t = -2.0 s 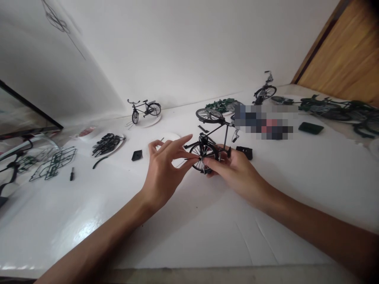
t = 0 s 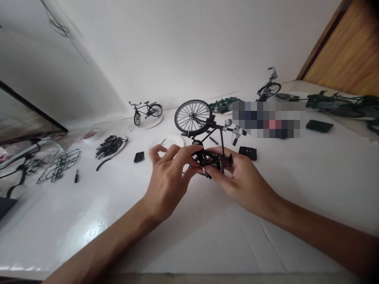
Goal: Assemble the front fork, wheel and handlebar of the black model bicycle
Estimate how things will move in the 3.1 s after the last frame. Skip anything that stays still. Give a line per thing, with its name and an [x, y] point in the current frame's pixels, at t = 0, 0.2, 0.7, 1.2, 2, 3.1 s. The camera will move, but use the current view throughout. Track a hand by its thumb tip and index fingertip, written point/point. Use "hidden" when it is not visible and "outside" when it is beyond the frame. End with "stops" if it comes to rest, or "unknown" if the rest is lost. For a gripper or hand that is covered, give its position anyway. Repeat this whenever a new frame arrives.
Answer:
black model bicycle: [207, 140] [205, 140] [209, 141] [206, 153] [196, 170] [190, 165]
left hand: [199, 162]/[202, 149] [198, 165]/[206, 155] [191, 162]/[186, 147] [199, 170]/[200, 168] [199, 182]/[209, 175] [196, 170]/[203, 173]
right hand: [205, 165]/[201, 153] [206, 166]/[198, 156] [205, 160]/[204, 154] [208, 168]/[207, 156] [216, 138]/[219, 139] [214, 169]/[202, 164]

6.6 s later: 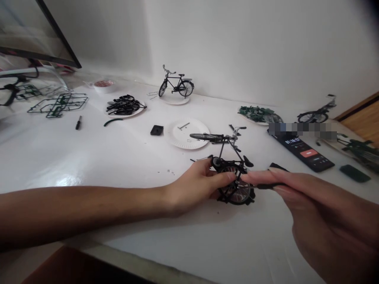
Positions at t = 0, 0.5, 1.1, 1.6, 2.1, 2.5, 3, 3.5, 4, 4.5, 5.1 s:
black model bicycle: [227, 162] [227, 161] [229, 162] [227, 159] [218, 149] [222, 145] [227, 144] [236, 152] [223, 144] [238, 151] [227, 138]
small black screwdriver: [264, 186] [269, 183] [271, 184] [268, 185] [264, 184] [240, 179] [247, 179] [254, 178] hidden hidden hidden
left hand: [242, 172]/[243, 175] [242, 171]/[241, 176] [242, 173]/[243, 174] [240, 170]/[240, 174] [230, 167]/[228, 161] [230, 168]/[231, 163] [230, 166]/[234, 164] [230, 173]/[239, 177] [233, 165]/[237, 167] [236, 171]/[241, 178] [234, 159]/[233, 160]
right hand: [279, 186]/[255, 171] [285, 188]/[265, 159] [284, 180]/[269, 158] [273, 184]/[254, 166] [265, 184]/[258, 177] [251, 188]/[244, 193] [239, 180]/[235, 187] [240, 172]/[237, 189] [239, 174]/[236, 188] [239, 172]/[242, 186] [243, 166]/[240, 179]

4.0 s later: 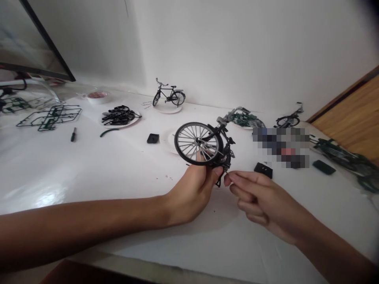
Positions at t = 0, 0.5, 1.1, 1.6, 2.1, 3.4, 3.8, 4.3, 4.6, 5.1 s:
black model bicycle: [212, 150] [226, 154] [219, 142] [205, 133] [289, 184] [245, 192] [244, 186] [261, 192] [263, 201] [263, 201]
left hand: [221, 167]/[225, 169] [224, 172]/[229, 178] [222, 161]/[221, 163] [211, 147]/[212, 147] [220, 174]/[237, 158] [180, 138]/[181, 143] [179, 141]/[183, 140] [179, 142]/[184, 142] [178, 141]/[183, 142] [195, 146]/[200, 144]
right hand: [228, 175]/[226, 188] [228, 173]/[231, 185] [231, 167]/[229, 179] [248, 159]/[245, 149] [267, 143]/[233, 154] [241, 167]/[231, 163] [259, 175]/[245, 171] [257, 166]/[249, 168] [247, 176]/[246, 182] [245, 169]/[244, 172]

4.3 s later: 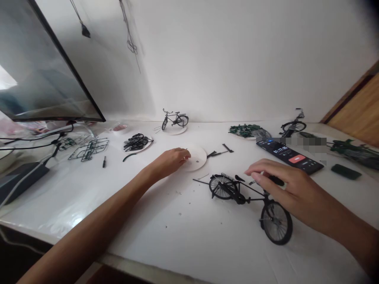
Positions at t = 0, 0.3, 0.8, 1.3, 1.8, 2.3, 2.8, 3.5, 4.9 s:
black model bicycle: [249, 199] [251, 206] [251, 206] [251, 206] [251, 206] [251, 206] [258, 216] [253, 226] [231, 192]
left hand: [186, 159]/[190, 159] [185, 159]/[190, 159] [199, 163]/[203, 160] [231, 183]/[230, 164] [233, 180]/[233, 162] [250, 252]/[245, 210] [245, 254]/[244, 250] [232, 179]/[230, 183] [233, 198]/[226, 184]
right hand: [252, 176]/[248, 179] [247, 187]/[249, 192] [244, 180]/[245, 183] [236, 179]/[236, 182] [237, 177]/[239, 180] [245, 173]/[251, 174] [242, 178]/[245, 179] [242, 181]/[244, 179] [255, 194]/[257, 206]

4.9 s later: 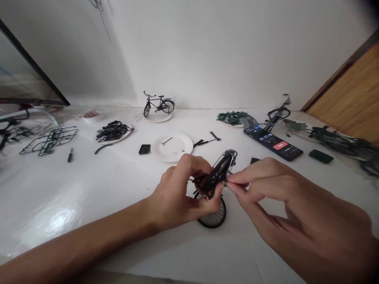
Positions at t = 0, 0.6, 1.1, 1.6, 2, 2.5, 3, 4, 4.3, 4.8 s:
black model bicycle: [214, 186] [214, 184] [215, 187] [225, 197] [227, 196] [224, 192] [201, 177] [218, 201] [219, 203] [219, 205]
small black screwdriver: [205, 142] [205, 142] [205, 142] [205, 142] [205, 142] [205, 142] [215, 138] [238, 127] [226, 144] [217, 156]
left hand: [218, 191]/[209, 177] [218, 189]/[215, 180] [218, 195]/[218, 186] [222, 209]/[225, 204] [218, 206]/[225, 204] [220, 204]/[226, 197] [190, 148]/[185, 147] [204, 164]/[199, 164] [205, 165]/[202, 164] [207, 168]/[202, 166]
right hand: [242, 186]/[244, 201] [248, 196]/[241, 200] [238, 180]/[249, 174] [234, 193]/[231, 178] [232, 191]/[232, 181] [231, 189]/[230, 175] [253, 143]/[247, 139] [235, 139]/[247, 112] [223, 149]/[223, 129] [217, 162]/[214, 141]

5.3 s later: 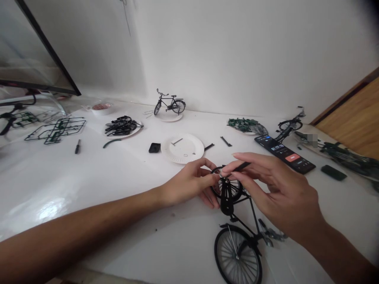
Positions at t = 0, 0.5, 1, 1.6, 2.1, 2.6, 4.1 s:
small black screwdriver: [238, 168] [238, 170] [235, 170] [243, 169] [235, 173] [237, 168] [233, 175]
right hand: [236, 176]/[233, 157] [239, 170]/[233, 157] [249, 168]/[229, 155] [241, 163]/[239, 164] [243, 164]/[231, 149] [244, 167]/[227, 155] [240, 168]/[227, 164]

